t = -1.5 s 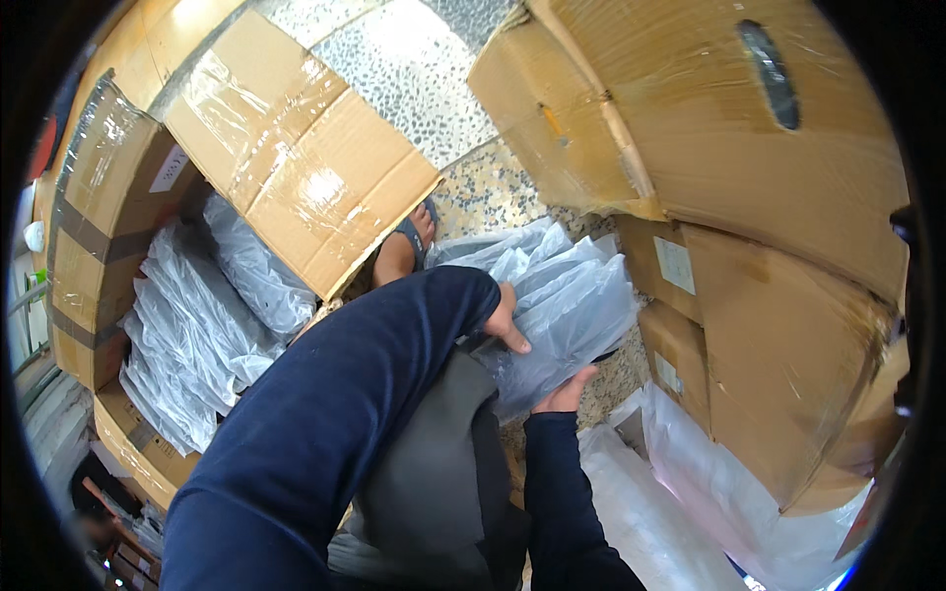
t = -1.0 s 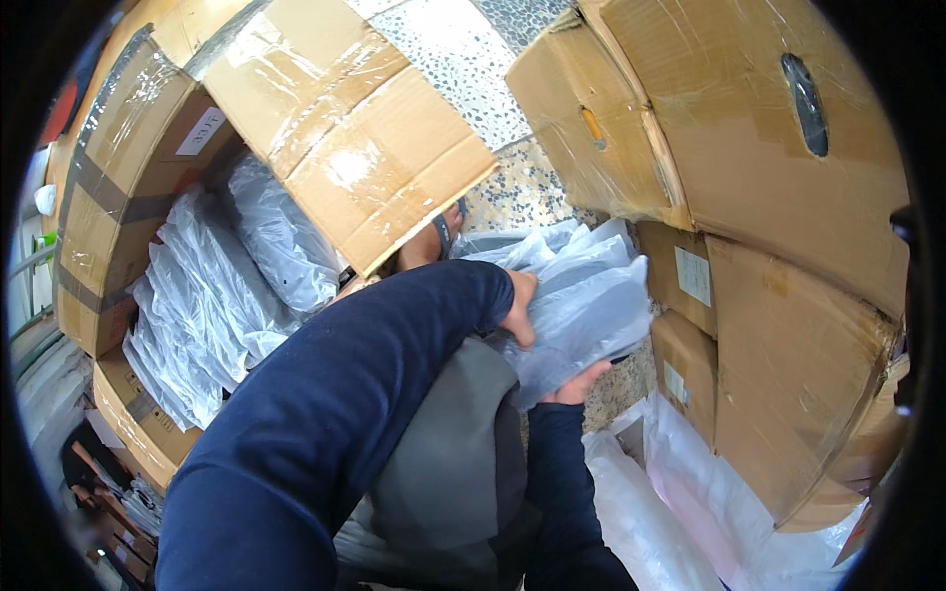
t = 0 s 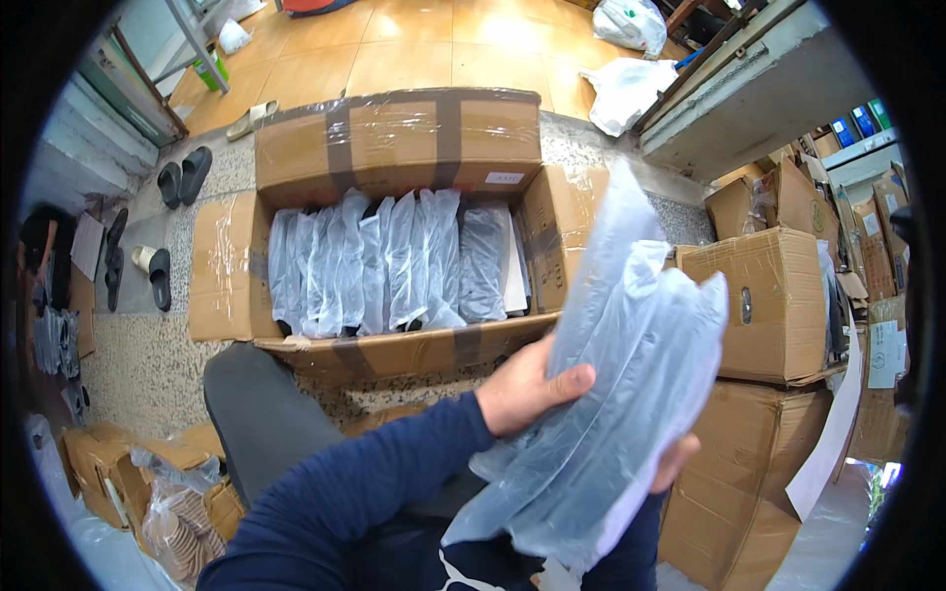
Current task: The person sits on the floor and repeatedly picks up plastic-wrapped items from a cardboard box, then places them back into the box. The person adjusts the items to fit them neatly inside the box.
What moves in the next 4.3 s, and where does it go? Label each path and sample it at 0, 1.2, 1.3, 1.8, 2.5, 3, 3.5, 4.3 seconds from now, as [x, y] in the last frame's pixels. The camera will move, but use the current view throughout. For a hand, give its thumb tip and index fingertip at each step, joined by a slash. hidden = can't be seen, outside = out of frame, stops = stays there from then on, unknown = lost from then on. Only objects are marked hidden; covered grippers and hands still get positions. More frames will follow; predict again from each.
bundle of plastic-wrapped slippers: [613, 377] [594, 374] [597, 359] [517, 250] [509, 232] [505, 244] [504, 251] [510, 253]
dark slipper in a plastic bag: [482, 263] [461, 259] [460, 249] [452, 260] [451, 252] [467, 255] stops
left hand: [597, 376]/[603, 334] [474, 302]/[467, 297] [469, 296]/[459, 290] [468, 288]/[468, 278] [461, 238]/[477, 274] [513, 293]/[472, 267] [481, 323]/[472, 276] [343, 278]/[305, 249]
right hand: [657, 436]/[641, 413] [541, 227]/[542, 230] [534, 223]/[536, 226] [569, 279]/[557, 285] [543, 205]/[554, 189] [505, 184]/[528, 150] [485, 301]/[500, 263] [597, 329]/[606, 307]

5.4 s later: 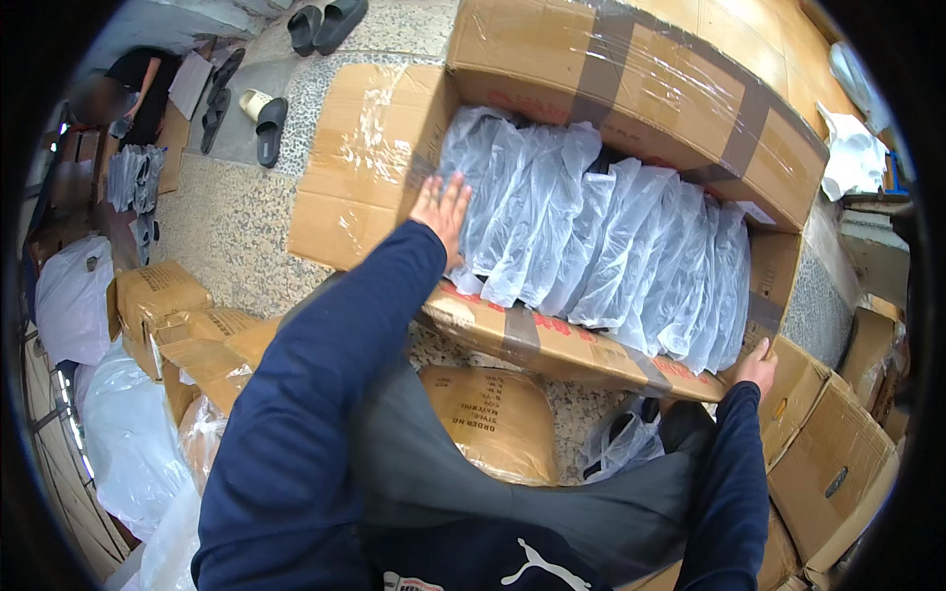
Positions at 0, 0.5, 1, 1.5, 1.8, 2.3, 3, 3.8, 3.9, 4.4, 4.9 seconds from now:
large open cardboard box: [599, 229] [599, 229] [593, 225] [596, 222] [595, 223] [595, 220] [592, 202] [606, 190] [602, 192] [621, 191] [600, 208]
left hand: [458, 258]/[463, 188] [490, 220]/[472, 170] [528, 235]/[491, 170] [540, 241]/[582, 209] [555, 226]/[594, 216] [615, 278]/[603, 203] [641, 286]/[637, 280] [709, 298]/[720, 286] [694, 297]/[707, 285] [642, 318]/[667, 290] [529, 258]/[530, 258]
right hand: [766, 339]/[770, 351] [765, 337]/[770, 351] [761, 333]/[768, 348] [762, 331]/[766, 345] [761, 331]/[764, 345] [758, 327]/[762, 342] [754, 322]/[758, 342] [759, 322]/[760, 341] [759, 322]/[759, 342] [767, 341]/[768, 342] unknown

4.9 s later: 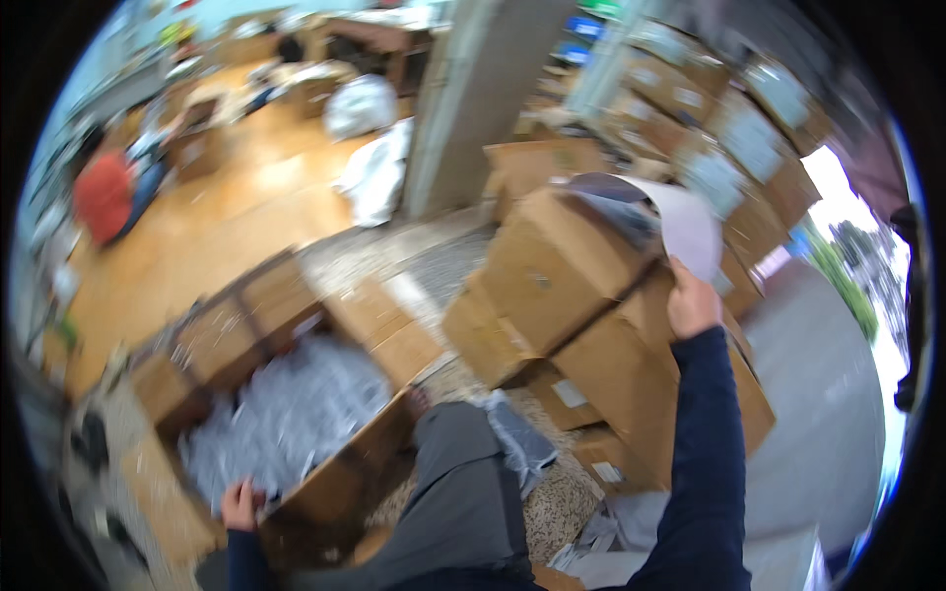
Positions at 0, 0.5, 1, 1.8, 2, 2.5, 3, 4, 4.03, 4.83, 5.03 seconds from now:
white paper sheet: [680, 222] [284, 430] [263, 422] [273, 426] stops
plastic-wrapped pair of slippers: [517, 428] [517, 428] [517, 428] [517, 428] [517, 428] [509, 433] [520, 453] hidden hidden [331, 380] [339, 518]
left hand: [250, 478]/[254, 478] [251, 518]/[241, 509] [178, 473]/[156, 453] [232, 479]/[216, 465] [232, 486]/[229, 476] [211, 588]/[194, 573] [208, 589]/[189, 580] [252, 576]/[231, 572] [253, 575]/[232, 570] [367, 477]/[305, 417] [312, 536]/[287, 515]
right hand: [684, 291]/[674, 264] [313, 407]/[282, 372] [364, 400]/[328, 410] [513, 351]/[513, 347] [537, 451]/[547, 458] [506, 444]/[526, 418] [514, 459]/[533, 443] [407, 449]/[408, 420] [401, 447]/[402, 418] [301, 505]/[288, 470] [311, 517]/[299, 486]

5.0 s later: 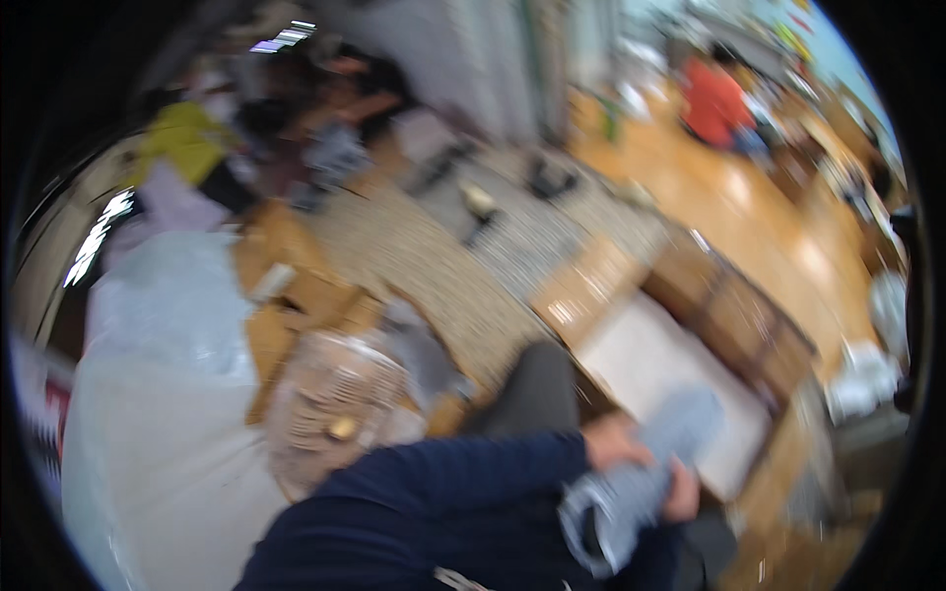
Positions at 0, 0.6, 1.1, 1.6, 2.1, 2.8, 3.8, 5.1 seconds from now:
plastic-wrapped pair of slippers: [639, 476] [628, 466] [668, 469] [657, 465] [668, 466] [673, 468] [628, 325] [626, 326]
left hand: [643, 462]/[646, 430] [656, 388]/[681, 418] [652, 439]/[666, 448] [641, 439]/[639, 430] [649, 432]/[645, 441] [655, 468]/[654, 438] [623, 332]/[630, 290] [610, 428]/[626, 414]
right hand: [655, 456]/[673, 438] [705, 469]/[730, 445] [746, 437]/[764, 411] [681, 506]/[685, 491] [684, 503]/[689, 483] [687, 475]/[699, 464] [718, 545]/[725, 541] [636, 567]/outside

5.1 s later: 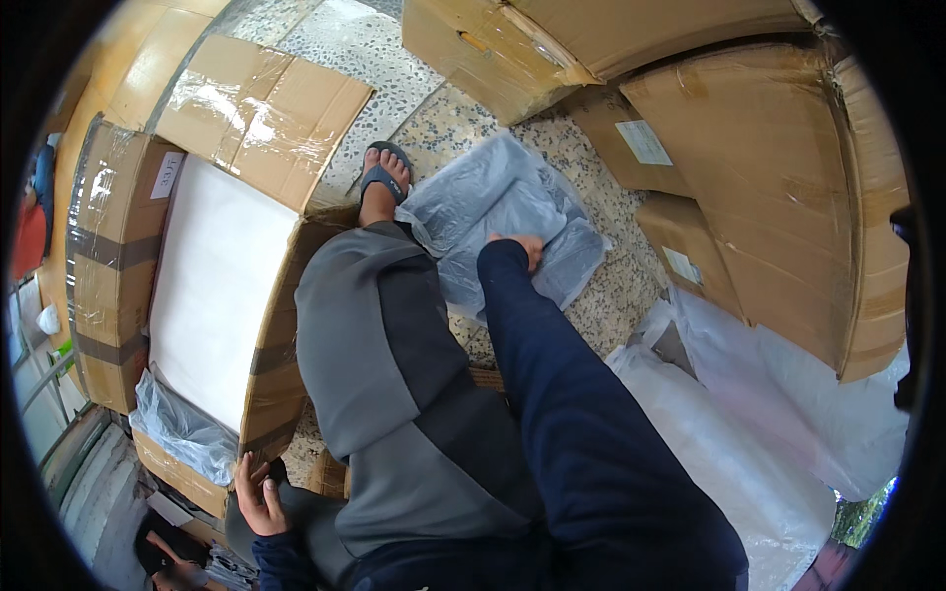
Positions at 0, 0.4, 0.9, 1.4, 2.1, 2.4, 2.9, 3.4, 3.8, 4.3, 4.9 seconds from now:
dark slipper in a plastic bag: [510, 236] [494, 209] [532, 259] [527, 292] [587, 208] [249, 399] [220, 467] [300, 465] [300, 456] [211, 362] [235, 394]
dark slipper in a plastic bag: [569, 263] [569, 263] [569, 263] [554, 302] [706, 500] [393, 588] [279, 558] outside [257, 573] [178, 449] [205, 476]
left hand: [264, 480]/[244, 454] [275, 476]/[263, 456] [274, 462]/[264, 443] [293, 463]/[280, 442] [370, 468]/[331, 345] [262, 493]/[223, 427] [224, 514]/[203, 477] [250, 515]/[265, 472] [255, 511]/[255, 461] [184, 433]/[187, 419] [189, 424]/[195, 410]
right hand: [488, 234]/[530, 249] [465, 227]/[513, 241] [541, 249]/[553, 261] [539, 278]/[555, 271] [710, 300]/[661, 209] [525, 401]/[515, 313] [319, 440]/[297, 333] [283, 506]/[256, 448] [300, 514]/[275, 454] [177, 418]/[187, 385] [210, 461]/[205, 410]

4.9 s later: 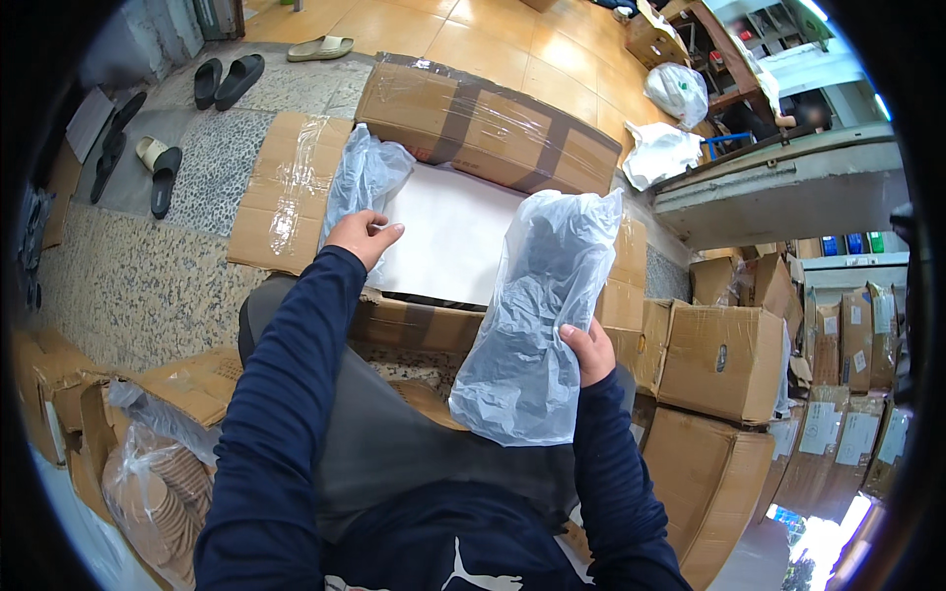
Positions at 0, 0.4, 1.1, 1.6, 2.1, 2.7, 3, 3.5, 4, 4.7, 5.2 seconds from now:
dark slipper in a plastic bag: [535, 318] [518, 317] [379, 193] [372, 194] stops
dark slipper in a plastic bag: [547, 321] [529, 317] [404, 191] [394, 215] stops
black slippers in a plastic bag: [574, 414] [574, 414] [574, 414] [574, 414] [574, 414] [576, 415] [553, 413] [549, 399] [551, 399] [558, 244] [453, 200]
left hand: [397, 228]/[379, 224] [418, 248]/[395, 237] [379, 257]/[365, 251] [348, 225]/[362, 181] [291, 270]/[306, 224] [260, 307]/[237, 287] [271, 309]/[247, 292] [280, 327]/[259, 307] [288, 337]/[270, 312] [428, 235]/[399, 205] [417, 262]/[437, 216]
right hand: [566, 329]/[559, 309] [545, 303]/[544, 303] [379, 226]/[408, 217] [632, 432]/[633, 436] [549, 426]/[570, 433] [530, 431]/[542, 432] [504, 424]/[522, 429] [501, 409]/[512, 423] [513, 415]/[525, 430] [580, 216]/[590, 209] [451, 237]/[456, 218]

